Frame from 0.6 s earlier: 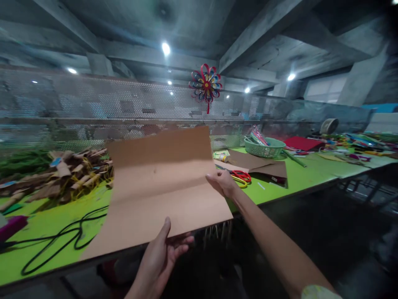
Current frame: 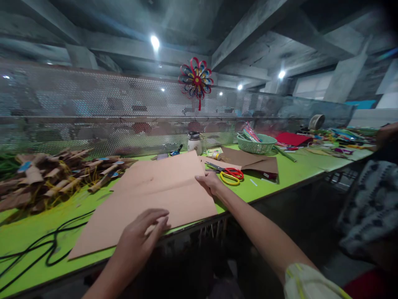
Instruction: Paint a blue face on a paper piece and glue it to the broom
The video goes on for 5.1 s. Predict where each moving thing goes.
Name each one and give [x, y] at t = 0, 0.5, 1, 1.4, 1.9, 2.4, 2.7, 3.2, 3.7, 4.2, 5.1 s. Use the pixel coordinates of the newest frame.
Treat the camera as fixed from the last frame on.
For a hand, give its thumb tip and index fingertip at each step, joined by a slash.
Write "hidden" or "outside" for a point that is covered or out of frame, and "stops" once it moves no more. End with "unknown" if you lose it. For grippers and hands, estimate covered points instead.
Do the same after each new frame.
scissors with yellow and red handles: [227, 174] [226, 173] [222, 174] [237, 160] [245, 167] stops
red and black utility knife: [213, 172] [213, 172] [213, 172] [213, 172] [214, 173] [218, 178] [215, 181] [220, 197] [229, 213] [231, 213] [229, 220]
left hand: [167, 222]/[170, 218] [168, 218]/[174, 204] [169, 218]/[173, 205] [169, 217]/[174, 205] [168, 217]/[174, 208] [175, 216]/[182, 204] [177, 220]/[182, 203] [176, 217]/[180, 204] [181, 217]/[190, 212] [182, 223]/[191, 214] [183, 223]/[192, 215]
right hand: [194, 177]/[194, 177] [228, 170]/[229, 167] [225, 178]/[225, 173] [239, 162]/[241, 159] [223, 175]/[222, 172] [231, 182]/[227, 178] [225, 183]/[222, 181] [232, 201]/[226, 199] [242, 217]/[233, 211] [237, 217]/[227, 209] [240, 224]/[229, 215]

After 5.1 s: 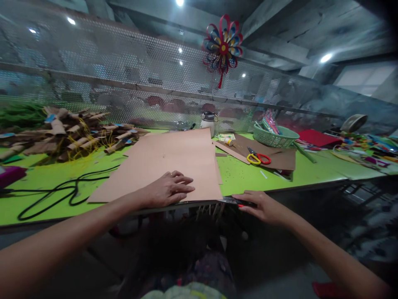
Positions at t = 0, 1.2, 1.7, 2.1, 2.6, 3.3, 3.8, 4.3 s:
red and black utility knife: [239, 202] [233, 205] [225, 202] [233, 199] [233, 199] [223, 201] [217, 203] [226, 207]
left hand: [186, 195]/[195, 190] [186, 195]/[195, 190] [186, 196]/[195, 190] [197, 194]/[202, 192] [181, 190]/[185, 192] [181, 191]/[187, 191] [181, 191]/[187, 191] [190, 196]/[191, 197]
right hand: [241, 208]/[231, 198] [237, 212]/[228, 201] [226, 210]/[221, 202] [234, 206]/[230, 198] [233, 208]/[230, 202] [223, 209]/[220, 203] [217, 211]/[214, 205] [225, 215]/[222, 209]

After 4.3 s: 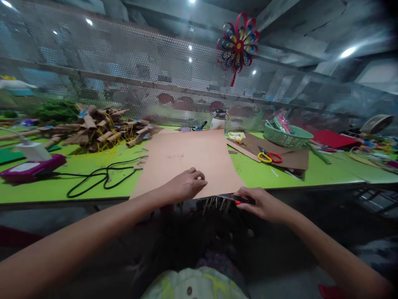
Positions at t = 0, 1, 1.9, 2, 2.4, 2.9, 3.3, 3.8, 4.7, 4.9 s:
red and black utility knife: [238, 199] [232, 203] [215, 203] [215, 204] [199, 207] [185, 211] [185, 211] [181, 212] [180, 214] [174, 213]
left hand: [205, 187]/[205, 188] [183, 185]/[190, 184] [183, 186]/[190, 185] [184, 185]/[191, 185] [184, 186]/[190, 185] [184, 190]/[188, 185] [169, 187]/[172, 181] [154, 190]/[162, 187] stops
right hand: [238, 206]/[234, 201] [234, 210]/[230, 203] [216, 211]/[212, 204] [217, 212]/[213, 205] [200, 214]/[198, 207] [187, 219]/[185, 213] [186, 218]/[184, 213] [183, 218]/[181, 213] [180, 220]/[178, 216] [177, 220]/[176, 217]

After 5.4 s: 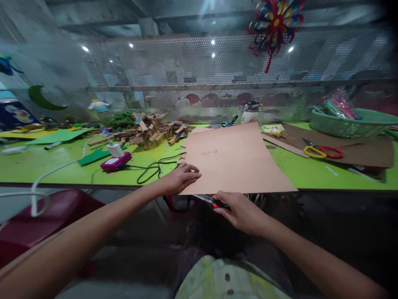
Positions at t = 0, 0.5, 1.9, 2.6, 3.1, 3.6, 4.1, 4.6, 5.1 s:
large tan paper sheet: [227, 158] [227, 157] [225, 159] [225, 156] [227, 158] [253, 148] [284, 141] [290, 149] [239, 171]
red and black utility knife: [216, 203] [213, 201] [303, 168] [314, 153] [332, 161] stops
left hand: [196, 179]/[203, 177] [196, 180]/[203, 177] [196, 178]/[198, 176] [199, 189]/[203, 177] [199, 191]/[202, 177] [191, 188]/[201, 175] [201, 192]/[204, 175] [246, 176]/[245, 171] [233, 188]/[232, 176]
right hand: [217, 210]/[214, 205] [213, 211]/[210, 205] [275, 172]/[272, 165] [284, 163]/[283, 163] [271, 158]/[280, 165] [304, 148]/[299, 156] [326, 150]/[321, 151] [336, 146]/[327, 147] [299, 188]/[286, 185]

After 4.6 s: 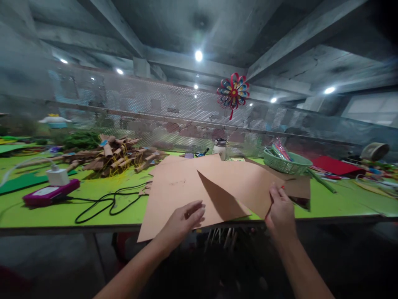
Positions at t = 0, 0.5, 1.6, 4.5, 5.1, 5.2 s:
large tan paper sheet: [243, 184] [200, 206] [230, 281] [251, 173] stops
long tan paper strip: hidden hidden hidden [192, 230] [191, 239] [192, 237]
left hand: [205, 211]/[207, 205] [191, 225]/[194, 211] unknown
right hand: [271, 184]/[267, 184] [249, 222]/[242, 219] [243, 252]/[236, 242] [268, 165]/[267, 167] [204, 191]/[200, 195] [203, 192]/[200, 194]

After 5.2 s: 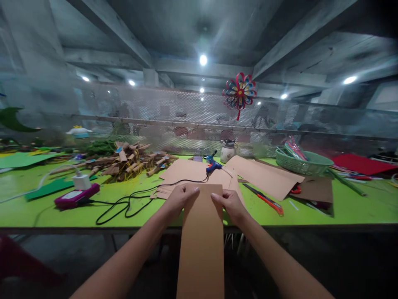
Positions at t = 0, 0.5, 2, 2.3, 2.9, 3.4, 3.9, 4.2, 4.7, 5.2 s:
long tan paper strip: [202, 241] [204, 211] [210, 222] [210, 219] [211, 222] stops
left hand: [200, 190]/[202, 191] [204, 184]/[206, 186] [206, 186]/[207, 186] [205, 184]/[207, 186] [207, 187]/[208, 184] [207, 186]/[207, 184] [208, 187]/[209, 185] stops
right hand: [212, 195]/[209, 197] [210, 181]/[208, 182] [212, 187]/[209, 186] [213, 187]/[210, 185] [213, 186]/[211, 184] [215, 184]/[214, 181] [215, 186]/[216, 184] [214, 186]/[216, 186] [214, 185]/[216, 185] [212, 186]/[211, 185]

